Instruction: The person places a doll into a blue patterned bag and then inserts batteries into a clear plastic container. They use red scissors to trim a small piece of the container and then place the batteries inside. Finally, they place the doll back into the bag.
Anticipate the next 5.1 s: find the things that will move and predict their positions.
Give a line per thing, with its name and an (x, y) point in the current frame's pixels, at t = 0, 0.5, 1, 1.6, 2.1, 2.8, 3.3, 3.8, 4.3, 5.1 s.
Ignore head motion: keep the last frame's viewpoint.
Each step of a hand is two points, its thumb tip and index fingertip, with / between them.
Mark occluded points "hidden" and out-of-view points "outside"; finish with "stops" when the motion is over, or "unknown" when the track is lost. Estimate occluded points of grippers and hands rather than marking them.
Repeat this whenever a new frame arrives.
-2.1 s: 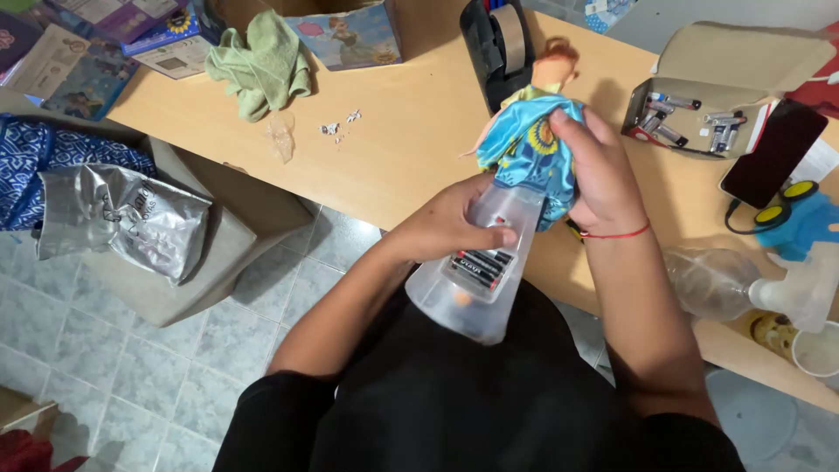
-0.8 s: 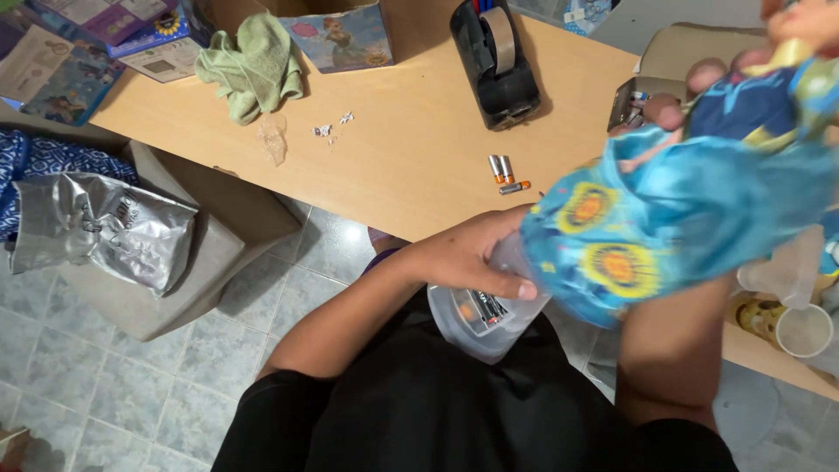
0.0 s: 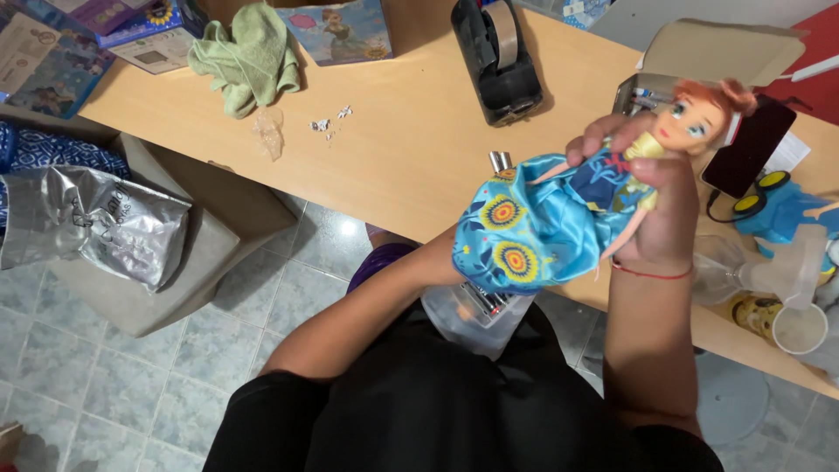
red-haired doll in blue sunflower dress: (583, 199) (563, 194) (563, 189) (560, 189) (668, 105) (619, 128) (497, 194) (445, 162) (419, 109) (411, 84)
clear plastic cone-shaped doll base: (480, 307) (480, 308) (479, 308) (487, 304) (478, 240) (408, 164) (397, 172) (372, 174) (259, 147) (182, 73)
left hand: (516, 264)/(541, 215) (446, 241)/(468, 210) (449, 230)/(470, 204) (516, 198)/(534, 175) (484, 182)/(499, 167) (431, 191)/(412, 155) (400, 203)/(414, 157) (367, 212)/(383, 168) (212, 217)/(273, 167) (117, 154)/(207, 104)
right hand: (635, 167)/(617, 157) (595, 162)/(589, 157) (595, 154)/(587, 156) (597, 144)/(579, 144) (820, 58)/(790, 55) (694, 124)/(678, 103) (525, 197)/(543, 176) (450, 190)/(490, 152) (391, 136)/(403, 124) (392, 119)/(411, 95)

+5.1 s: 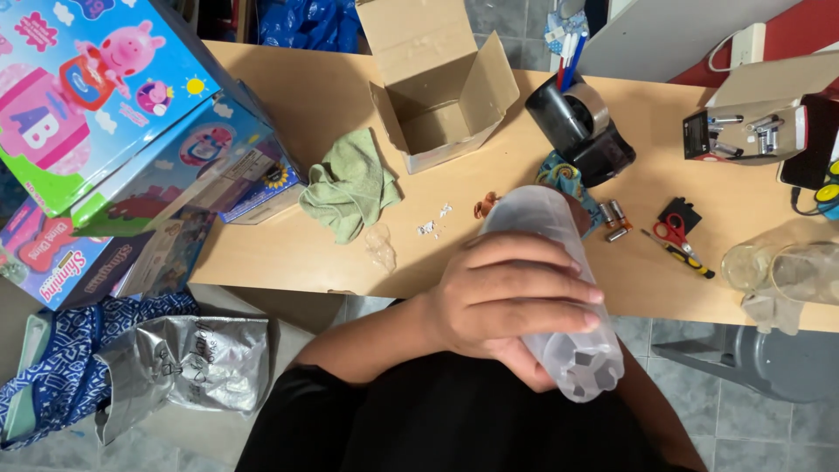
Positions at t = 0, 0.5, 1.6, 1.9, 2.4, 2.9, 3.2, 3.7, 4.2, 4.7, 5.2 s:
red-haired doll in blue sunflower dress: (553, 177) (560, 194) stops
clear plastic cone-shaped doll base: (553, 288) (530, 246) (532, 257) (554, 245) (552, 230) (543, 233) (546, 234) (527, 223) (520, 253) (532, 247) (537, 248)
black AA battery: hidden hidden hidden hidden hidden hidden hidden (531, 227) (546, 263) (567, 263) (587, 263)
left hand: (542, 386)/(592, 312) (531, 331)/(523, 257) (500, 334)/(515, 275) (509, 329)/(524, 265) (553, 318)/(557, 248) (554, 336)/(558, 256) (546, 342)/(553, 258) (517, 223)/(498, 161) (546, 254)/(533, 192) (563, 277)/(523, 209) (567, 277)/(524, 210)
right hand: (532, 209)/(543, 183) (532, 298)/(571, 219) (531, 291)/(564, 248) (562, 276)/(589, 240) (578, 240)/(576, 212) (545, 257)/(561, 223) (538, 262)/(571, 228) (541, 279)/(557, 248) (552, 271)/(556, 256) (566, 254)/(564, 242) (566, 256)/(568, 237)

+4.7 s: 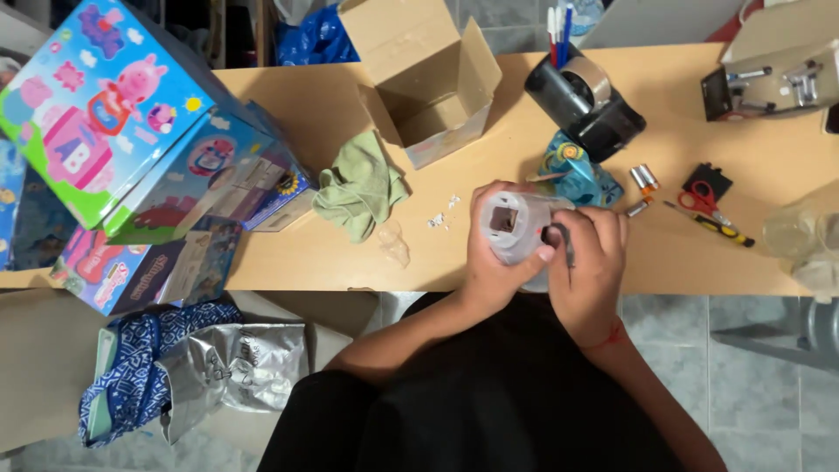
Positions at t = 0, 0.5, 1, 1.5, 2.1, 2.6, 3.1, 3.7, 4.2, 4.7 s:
clear plastic cone-shaped doll base: (522, 226) (526, 226) (567, 239) (621, 272) (660, 300) (643, 288) (636, 295) (676, 294) (683, 294) (739, 291)
black AA battery: (548, 236) (570, 235) (590, 235) hidden hidden (816, 250) (784, 101) outside stops
left hand: (552, 252)/(509, 189) (558, 252)/(511, 190) (566, 195)/(563, 197) (620, 205)/(637, 233) (636, 225)/(651, 247) (625, 231)/(642, 247) (613, 243)/(630, 252) (633, 225)/(654, 242) (644, 227)/(662, 242) (780, 309)/(696, 230)
right hand: (558, 230)/(554, 218) (558, 232)/(557, 212) (607, 231)/(604, 227) (646, 258)/(639, 252) (687, 294)/(669, 281) (724, 248)/(736, 242) (770, 97)/(774, 102) (717, 298)/(709, 306) (729, 311)/(719, 304) (770, 263)/(759, 265)

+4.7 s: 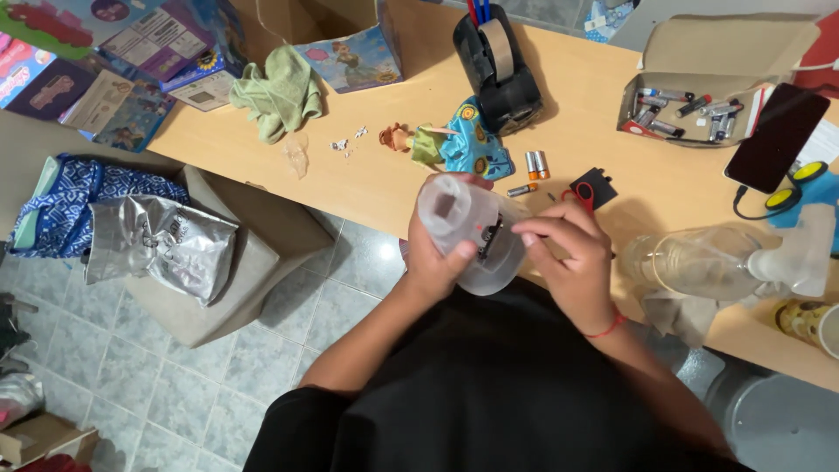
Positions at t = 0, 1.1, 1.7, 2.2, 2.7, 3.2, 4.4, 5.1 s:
clear plastic cone-shaped doll base: (472, 233) (475, 223) (458, 178) (402, 155) (397, 159) (402, 166) (423, 163) (447, 170)
left hand: (485, 251)/(468, 174) (505, 263)/(463, 187) (471, 227)/(457, 142) (398, 178)/(407, 115) (404, 199)/(396, 129) (405, 197)/(403, 132) (429, 192)/(436, 134) (459, 197)/(452, 129)
right hand: (527, 229)/(515, 226) (516, 208)/(506, 196) (493, 187)/(490, 174) (445, 172)/(438, 158) (431, 167)/(428, 155) (427, 175)/(428, 165) (452, 199)/(445, 189) (480, 179)/(478, 170)

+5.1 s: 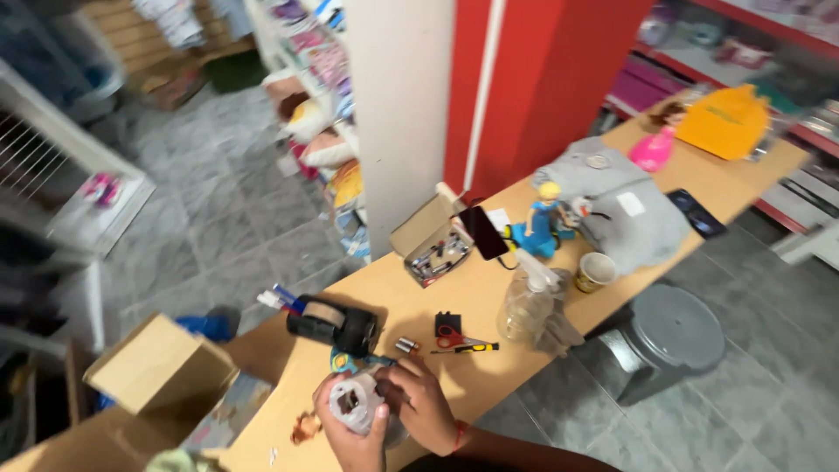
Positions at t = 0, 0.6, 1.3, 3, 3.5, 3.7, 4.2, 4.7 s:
clear plastic cone-shaped doll base: (359, 401) (393, 379) (406, 387) (416, 391) (406, 395) (390, 395) (321, 409) (302, 414)
left hand: (382, 407)/(338, 377) (437, 391)/(391, 368) (443, 394)/(418, 386) (463, 426)/(440, 398) (439, 434)/(425, 407) (422, 440)/(408, 409) (334, 445)/(292, 407) (309, 445)/(281, 404)
right hand: (383, 383)/(376, 381) (412, 373)/(403, 364) (403, 360)/(379, 375) (453, 404)/(419, 425) (413, 367)/(383, 387) (410, 366)/(375, 386) (347, 394)/(345, 385) (327, 395)/(318, 384)

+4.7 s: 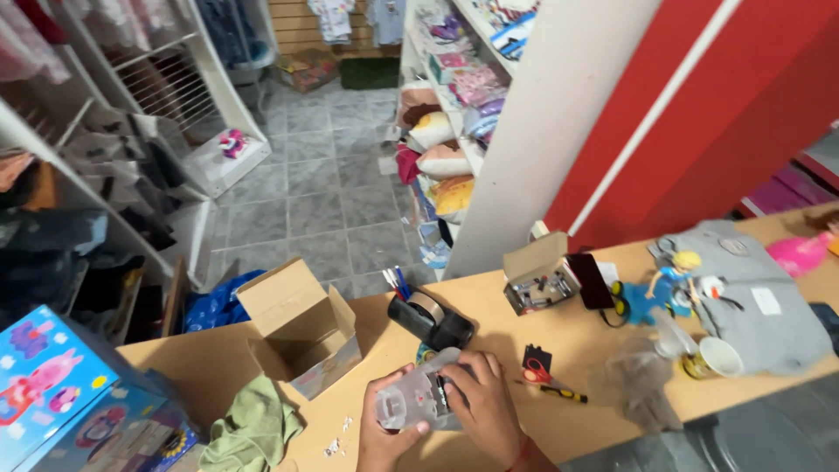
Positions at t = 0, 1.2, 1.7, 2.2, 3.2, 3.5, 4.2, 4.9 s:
clear plastic cone-shaped doll base: (422, 393) (423, 406) (428, 407) (430, 400) (428, 403) (431, 405) (441, 409) (435, 430)
left hand: (426, 425)/(401, 376) (435, 437)/(400, 395) (443, 437)/(407, 395) (443, 434)/(407, 391) (446, 439)/(407, 397) (447, 444)/(409, 399) (455, 449)/(420, 401) (403, 408)/(403, 395)
right hand: (450, 384)/(442, 371) (452, 397)/(438, 382) (457, 396)/(444, 384) (458, 398)/(445, 376) (455, 398)/(441, 380) (455, 401)/(445, 386) (462, 416)/(456, 392) (540, 387)/(536, 372)

